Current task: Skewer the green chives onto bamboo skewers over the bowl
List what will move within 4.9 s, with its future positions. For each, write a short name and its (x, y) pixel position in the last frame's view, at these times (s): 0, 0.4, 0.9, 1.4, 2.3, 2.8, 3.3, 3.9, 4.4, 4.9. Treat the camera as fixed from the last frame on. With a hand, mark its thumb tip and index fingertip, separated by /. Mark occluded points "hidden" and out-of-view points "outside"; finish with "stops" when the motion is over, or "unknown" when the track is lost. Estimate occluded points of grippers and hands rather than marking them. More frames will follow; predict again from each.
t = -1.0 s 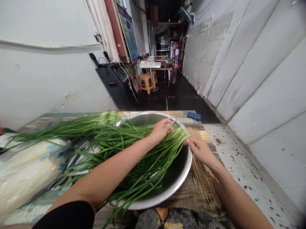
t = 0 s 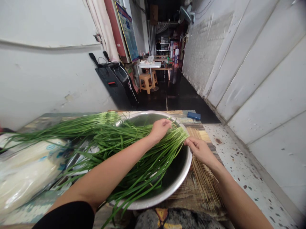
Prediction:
left hand: (172, 124)/(172, 123) (172, 124)/(172, 124) (172, 125)/(173, 123) (173, 125)/(174, 125) (161, 125)/(161, 123) (164, 126)/(164, 127) (169, 124)/(169, 123) (170, 126)/(172, 125) stops

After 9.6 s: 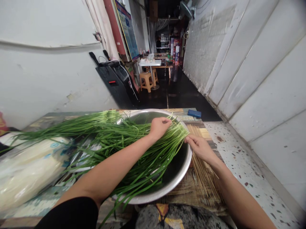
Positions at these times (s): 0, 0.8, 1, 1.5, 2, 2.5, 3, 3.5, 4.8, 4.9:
left hand: (171, 123)/(171, 122) (171, 123)/(172, 122) (171, 123)/(172, 122) (171, 123)/(172, 122) (171, 122)/(171, 122) (171, 122)/(172, 121) (171, 122)/(173, 121) (170, 122)/(172, 121) (173, 124)/(175, 123) (175, 126)/(177, 125)

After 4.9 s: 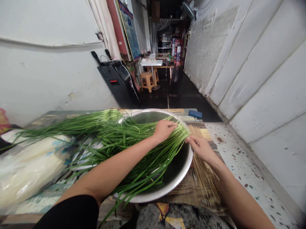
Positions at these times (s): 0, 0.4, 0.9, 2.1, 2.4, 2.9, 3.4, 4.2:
left hand: (176, 126)/(178, 125) (171, 123)/(173, 117) (173, 122)/(175, 121) (172, 123)/(173, 121) (172, 124)/(173, 122) (173, 127)/(177, 126) (165, 125)/(166, 121) (163, 124)/(163, 124)

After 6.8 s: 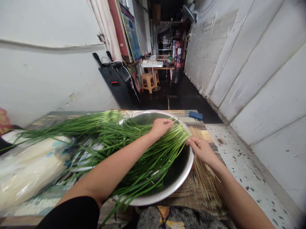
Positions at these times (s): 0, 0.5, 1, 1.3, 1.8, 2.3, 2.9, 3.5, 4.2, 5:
left hand: (173, 123)/(174, 124) (174, 124)/(175, 124) (173, 124)/(174, 123) (173, 124)/(174, 123) (174, 128)/(178, 127) (163, 126)/(164, 125) (171, 124)/(172, 125) (173, 124)/(173, 123) (173, 124)/(174, 123) (164, 124)/(164, 122)

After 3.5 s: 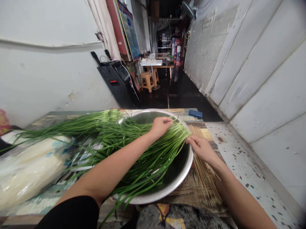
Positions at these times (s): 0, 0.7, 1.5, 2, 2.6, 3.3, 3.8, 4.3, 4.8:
left hand: (173, 123)/(173, 122) (173, 123)/(174, 121) (163, 123)/(164, 121) (164, 122)/(165, 122) (172, 124)/(174, 124) stops

